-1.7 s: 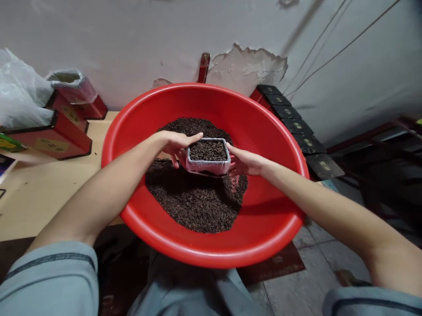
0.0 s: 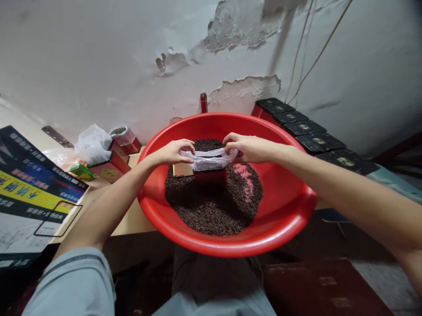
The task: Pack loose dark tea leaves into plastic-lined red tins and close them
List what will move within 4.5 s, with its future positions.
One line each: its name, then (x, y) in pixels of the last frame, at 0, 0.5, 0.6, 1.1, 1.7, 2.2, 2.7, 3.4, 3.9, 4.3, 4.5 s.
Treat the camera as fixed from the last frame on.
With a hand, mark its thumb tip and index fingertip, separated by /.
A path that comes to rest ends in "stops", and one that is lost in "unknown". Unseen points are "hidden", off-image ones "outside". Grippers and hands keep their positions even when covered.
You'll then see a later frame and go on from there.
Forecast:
red tin with plastic liner: (210, 168) (210, 168) (210, 168) (209, 167) (210, 167) (213, 173) (210, 173) (189, 171) (209, 174) (217, 169) (213, 173)
left hand: (193, 162)/(193, 157) (185, 148)/(187, 143) (188, 154)/(189, 144) (182, 155)/(181, 155) (203, 159)/(205, 156) (207, 178)/(210, 161) (174, 248)/(163, 225) (142, 235)/(144, 213) unknown
right hand: (231, 161)/(226, 155) (230, 145)/(228, 146) (233, 155)/(228, 151) (236, 143)/(233, 147) (205, 173)/(199, 157) (205, 162)/(202, 158) (209, 163)/(199, 156) (185, 161)/(178, 156) (200, 160)/(195, 151) (202, 152)/(192, 140) (204, 145)/(202, 141)

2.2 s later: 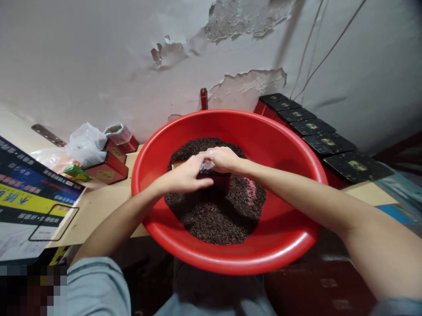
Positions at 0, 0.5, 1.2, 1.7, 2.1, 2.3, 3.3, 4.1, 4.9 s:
red tin with plastic liner: (214, 178) (211, 176) (189, 175) (210, 179) (218, 173) (214, 177) (215, 167) (215, 172) (213, 173)
black tin lid with gold underside: (177, 166) (177, 166) (177, 166) (177, 166) (177, 166) (177, 166) (177, 166) (177, 166) (168, 172)
left hand: (207, 185)/(211, 165) (173, 262)/(161, 234) (138, 247)/(140, 221) unknown
right hand: (205, 164)/(202, 159) (210, 165)/(199, 157) (184, 164)/(177, 157) (200, 163)/(194, 152) (202, 155)/(191, 141) (204, 148)/(202, 142) (200, 140)/(203, 149) (208, 174)/(203, 152) (214, 169)/(212, 164)

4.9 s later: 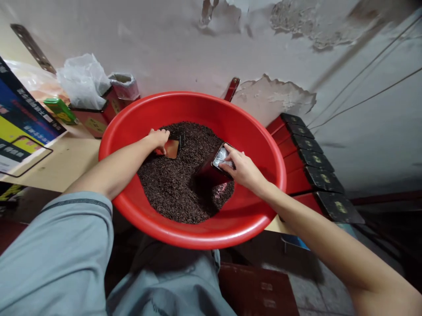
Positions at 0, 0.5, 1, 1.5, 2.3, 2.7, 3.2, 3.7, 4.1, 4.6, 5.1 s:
red tin with plastic liner: (216, 166) (220, 168) (224, 170) (229, 170) (238, 167) (235, 167) (223, 165) (220, 165) (209, 169) (268, 111) (273, 112)
black tin lid with gold underside: (167, 148) (169, 131) (249, 158) (242, 164) (252, 161) (247, 161) (236, 158) (225, 158) (211, 168) (278, 101) (278, 107)
left hand: (167, 155)/(169, 138) (167, 122)/(173, 123) (223, 156)/(242, 159) (219, 183)/(231, 163) (237, 175)/(253, 153) (235, 168)/(249, 150) (234, 173)/(243, 147) (219, 167)/(228, 156) (203, 165)/(208, 161) (247, 128)/(283, 100) (283, 158)/(279, 145)
right hand: (220, 163)/(218, 157) (225, 187)/(222, 176) (220, 196)/(222, 173) (224, 197)/(223, 184) (232, 194)/(237, 196) (234, 192)/(236, 192) (220, 173)/(221, 154) (237, 179)/(239, 141) (220, 169)/(199, 147) (279, 112)/(283, 71) (274, 123)/(287, 98)

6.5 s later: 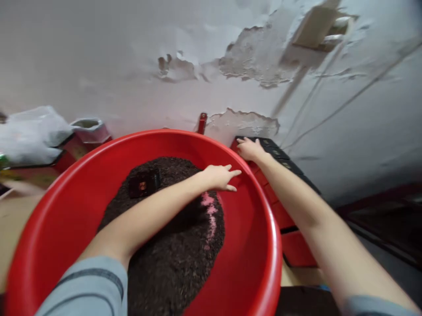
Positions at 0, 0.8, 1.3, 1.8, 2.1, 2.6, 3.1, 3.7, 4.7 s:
red tin with plastic liner: (33, 167) (44, 173) outside (196, 173) (216, 179) (209, 176) (204, 189) (191, 206) (190, 203)
left hand: (235, 189)/(239, 170) (37, 184)/(29, 165) unknown

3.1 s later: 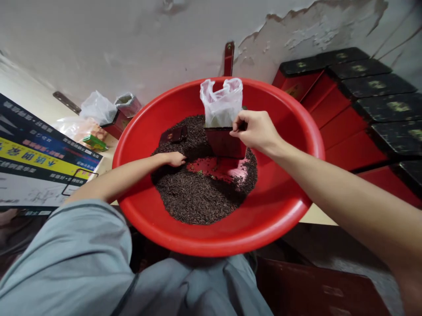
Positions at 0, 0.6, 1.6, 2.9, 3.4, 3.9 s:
red tin with plastic liner: (226, 132) (214, 150) (213, 149) (215, 151) (215, 155) (215, 155)
left hand: (185, 163)/(187, 163) (190, 114)/(195, 112) (187, 141)/(195, 133) (197, 155)/(211, 137) unknown
right hand: (231, 131)/(233, 132) (237, 113)/(237, 112) (243, 137)/(224, 116) (231, 159)/(218, 131) (224, 170)/(212, 153) (236, 157)/(224, 148)

